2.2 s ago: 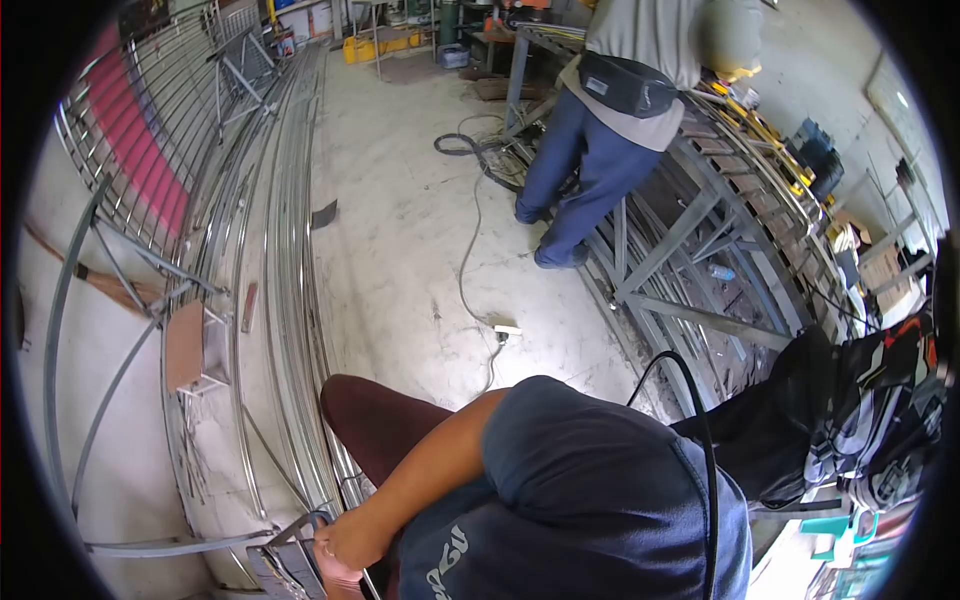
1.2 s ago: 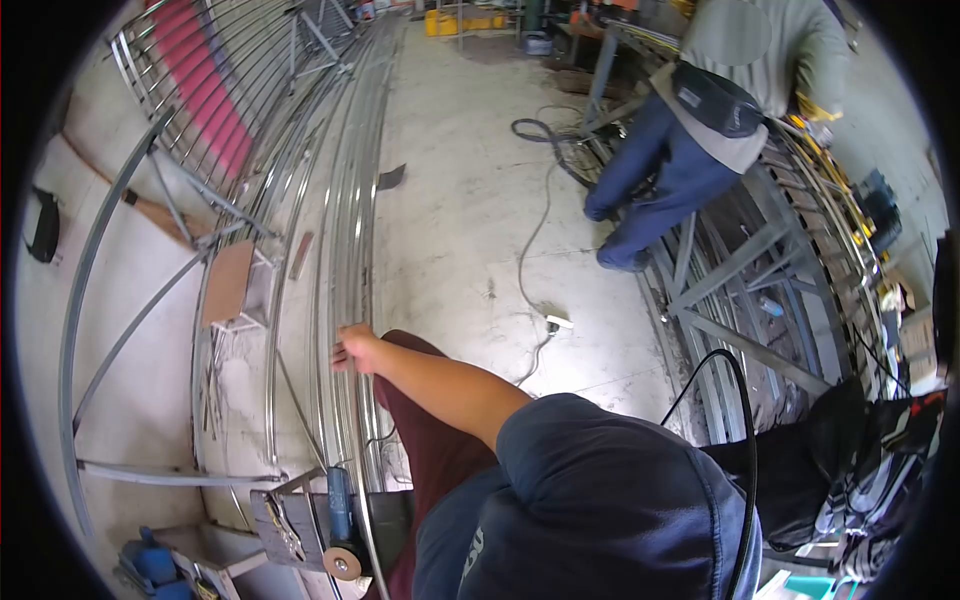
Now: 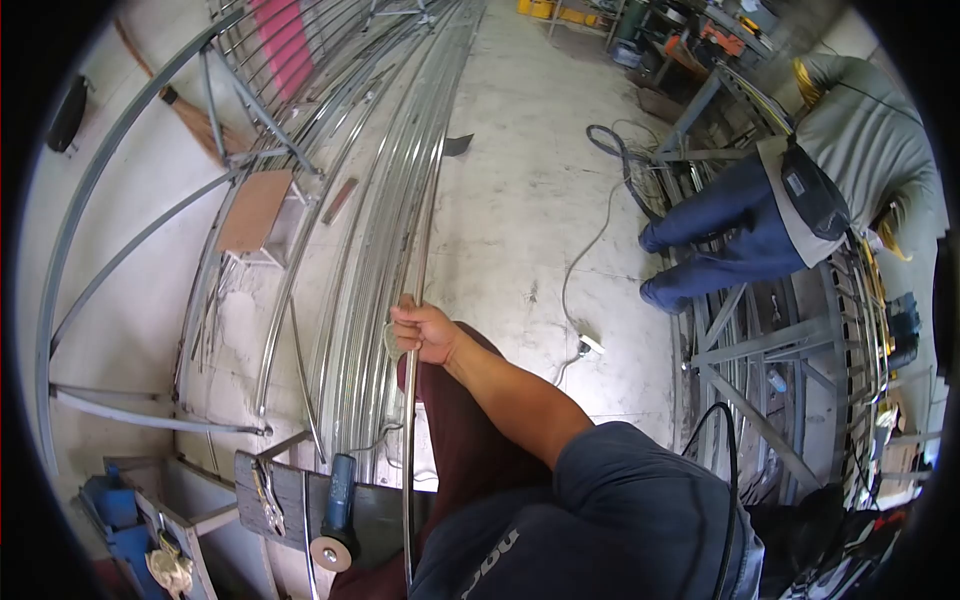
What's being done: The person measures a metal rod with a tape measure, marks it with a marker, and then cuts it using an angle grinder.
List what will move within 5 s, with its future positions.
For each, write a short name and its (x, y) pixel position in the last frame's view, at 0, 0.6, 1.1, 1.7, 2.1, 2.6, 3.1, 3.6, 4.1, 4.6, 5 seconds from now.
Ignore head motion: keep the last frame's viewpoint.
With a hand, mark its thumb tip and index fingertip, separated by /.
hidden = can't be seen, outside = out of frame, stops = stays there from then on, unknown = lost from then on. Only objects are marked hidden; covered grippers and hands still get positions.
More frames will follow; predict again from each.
long stainless steel tube: (415, 307) (409, 296) (398, 327) (326, 505) (251, 400) (238, 308) (243, 287) (242, 296) (248, 304) (245, 312) (243, 315)
blue angle grinder: (339, 507) (339, 507) (339, 507) (339, 507) (330, 521) (310, 516) (291, 484) (281, 513) (280, 490) (282, 494) (278, 498)
left hand: (407, 590)/(414, 595) (402, 578)/(403, 580) (405, 585)/(402, 583) (328, 562)/(347, 580) (253, 446)/(264, 476) (231, 383)/(231, 380) (224, 370)/(225, 364) (229, 379)/(233, 372) (239, 388)/(241, 380) stops
right hand: (393, 310)/(416, 315) (380, 310)/(403, 308) (376, 313)/(379, 312) (370, 478)/(353, 465) (359, 508)/(325, 504) (344, 513)/(320, 496) (297, 483)/(271, 456) (282, 494)/(257, 467) (292, 497)/(256, 446) stops

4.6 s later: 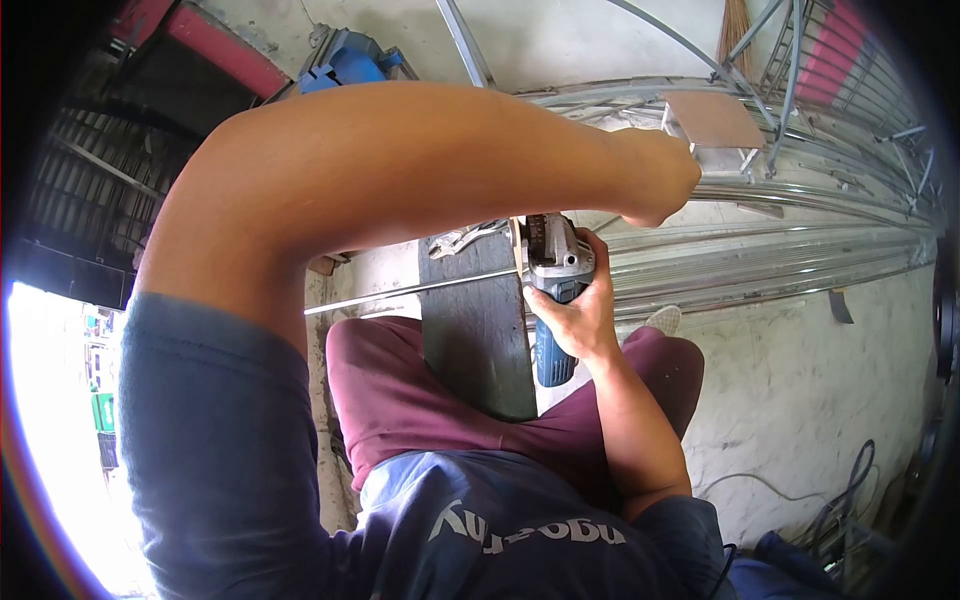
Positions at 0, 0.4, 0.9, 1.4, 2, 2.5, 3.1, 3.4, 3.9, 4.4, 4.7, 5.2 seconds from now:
long stainless steel tube: (727, 190) (726, 190) (726, 191) (722, 184) (520, 346) (464, 396) (402, 432) (380, 425) (343, 428) (399, 403) (415, 398) (442, 428)
blue angle grinder: (555, 295) (553, 293) (554, 295) (533, 311) (484, 309) (450, 303) (458, 315) (477, 315) stops
left hand: (641, 197)/(640, 196) (634, 198)/(638, 197) (633, 199)/(638, 197) (624, 196)/(626, 194) (376, 393)/(371, 366) (385, 418)/(367, 398) (331, 433)/(325, 429) (292, 423)/(282, 423) (269, 401)/(262, 404) (287, 404)/(279, 404) (307, 409)/(301, 406) (232, 414)/(233, 426)
right hand: (530, 289)/(572, 232) (530, 287)/(570, 230) (530, 288)/(568, 230) (540, 286)/(531, 262) (472, 314)/(477, 316) (460, 327)/(457, 298) (475, 344)/(455, 294) (413, 473)/(385, 436) (483, 383)/(502, 383) (525, 398)/(555, 413) (536, 412)/(566, 410) (648, 393)/(662, 393)

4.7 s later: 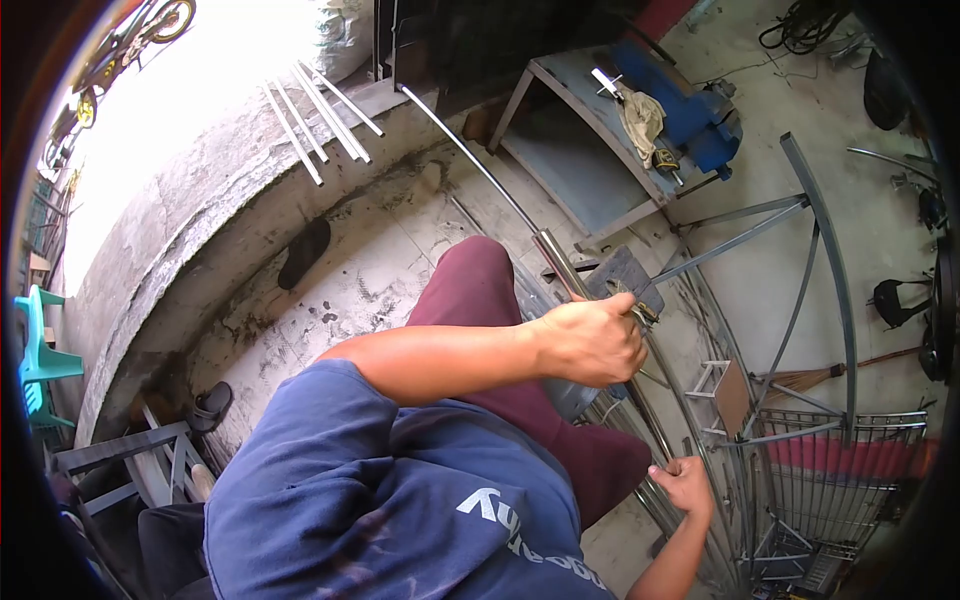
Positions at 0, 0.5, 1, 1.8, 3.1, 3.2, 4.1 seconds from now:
long stainless steel tube: (648, 420) (573, 421) (569, 414) (608, 451) (649, 473) (651, 473) (598, 450)
black and yellow tape measure: (665, 159) (665, 159) (665, 159) hidden hidden hidden (825, 342)
left hand: (614, 354)/(610, 345) (416, 170)/(395, 178) (387, 142)/(367, 142) (542, 291)/(564, 260) (662, 158)/(670, 153) (675, 145)/(679, 134) (886, 392)/(869, 411)
right hand: (651, 472)/(670, 485) (629, 495)/(632, 501) (581, 429)/(590, 422) (613, 476)/(634, 461) (656, 450)/(660, 448) (657, 455)/(661, 452) (790, 547)/(814, 541)

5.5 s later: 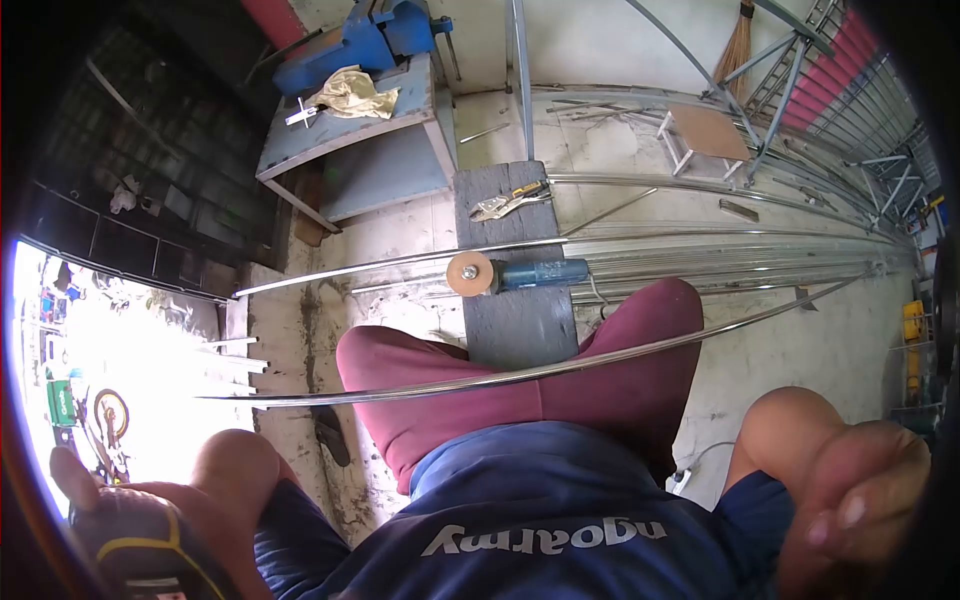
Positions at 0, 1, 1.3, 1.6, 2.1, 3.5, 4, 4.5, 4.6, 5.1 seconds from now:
black and yellow tape measure: (142, 552) (199, 560) (156, 540) (150, 557) hidden (485, 364) (494, 380) (567, 360) (551, 365) (527, 383)
white marker pen: hidden hidden hidden hidden hidden (416, 353) (298, 360) (222, 407) (248, 394) (205, 379)

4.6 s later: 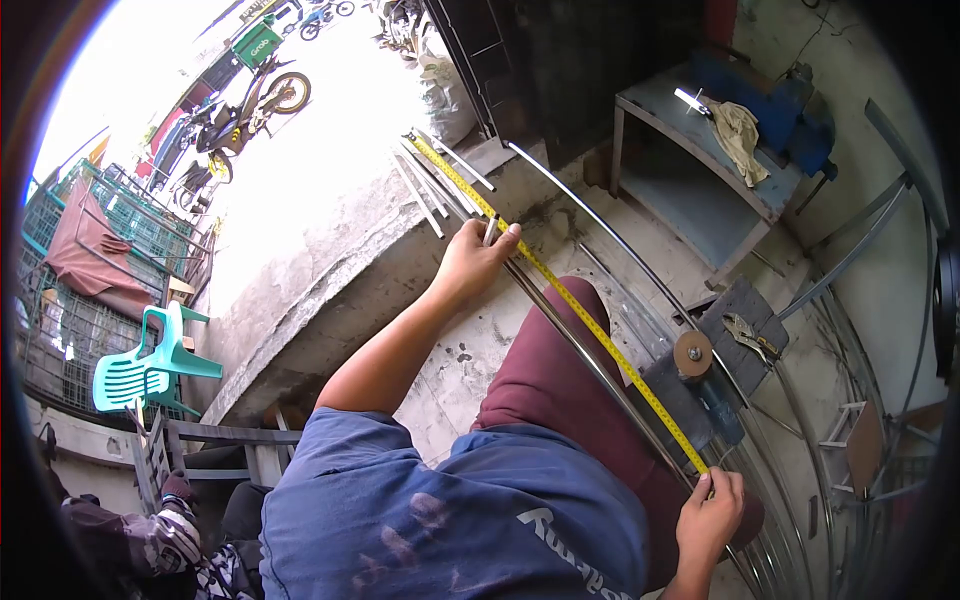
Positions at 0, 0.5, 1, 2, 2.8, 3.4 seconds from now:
black and yellow tape measure: (711, 489) (694, 483) (715, 502) stops
white marker pen: (489, 232) (465, 177) (414, 144) (414, 145) (682, 411) (693, 458)
left hand: (515, 226)/(495, 247) (473, 186)/(476, 209) (426, 148)/(428, 165) (427, 152)/(426, 171) (645, 416)/(659, 393) (656, 467)/(675, 442)
right hand: (707, 480)/(710, 475) (689, 471)/(697, 464) (710, 491)/(714, 483) (710, 498)/(713, 491) stops

